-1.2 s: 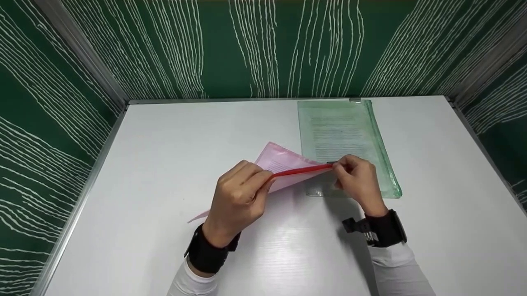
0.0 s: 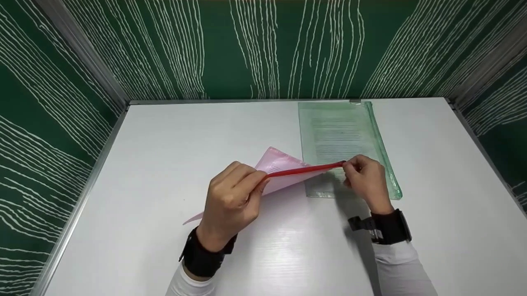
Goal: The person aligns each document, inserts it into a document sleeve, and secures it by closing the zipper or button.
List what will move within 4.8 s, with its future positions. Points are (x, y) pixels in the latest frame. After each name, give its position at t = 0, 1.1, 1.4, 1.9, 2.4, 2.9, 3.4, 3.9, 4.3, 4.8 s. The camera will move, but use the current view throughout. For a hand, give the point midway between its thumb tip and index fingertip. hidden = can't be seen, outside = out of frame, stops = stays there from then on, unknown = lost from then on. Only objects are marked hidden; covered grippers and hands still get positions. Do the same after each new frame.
pink document sleeve with red zipper: (277, 177) (276, 178) (277, 179) (277, 179) (277, 178) (278, 179) (278, 178) (279, 177) (282, 179) (288, 187)
left hand: (279, 177) (278, 179) (277, 180) (278, 180) (278, 180) (277, 179) (277, 177) (277, 175) (290, 182) (331, 213)
right hand: (356, 165) (359, 165) (363, 166) (364, 166) (364, 166) (363, 165) (362, 163) (341, 168) (328, 170) (327, 173)

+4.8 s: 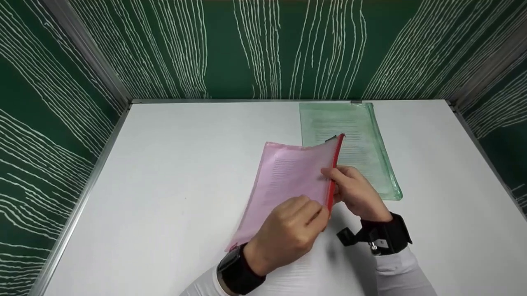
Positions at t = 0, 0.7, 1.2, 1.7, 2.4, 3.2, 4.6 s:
pink document sleeve with red zipper: (290, 186) (309, 172) (323, 149) (312, 146) (268, 129) (254, 141) (252, 147)
left hand: (332, 212) (303, 183) (273, 174) (269, 167) (237, 152) (227, 156) (226, 158)
right hand: (329, 173) (351, 157) (374, 144) (364, 144) (321, 166) (308, 168) (302, 175)

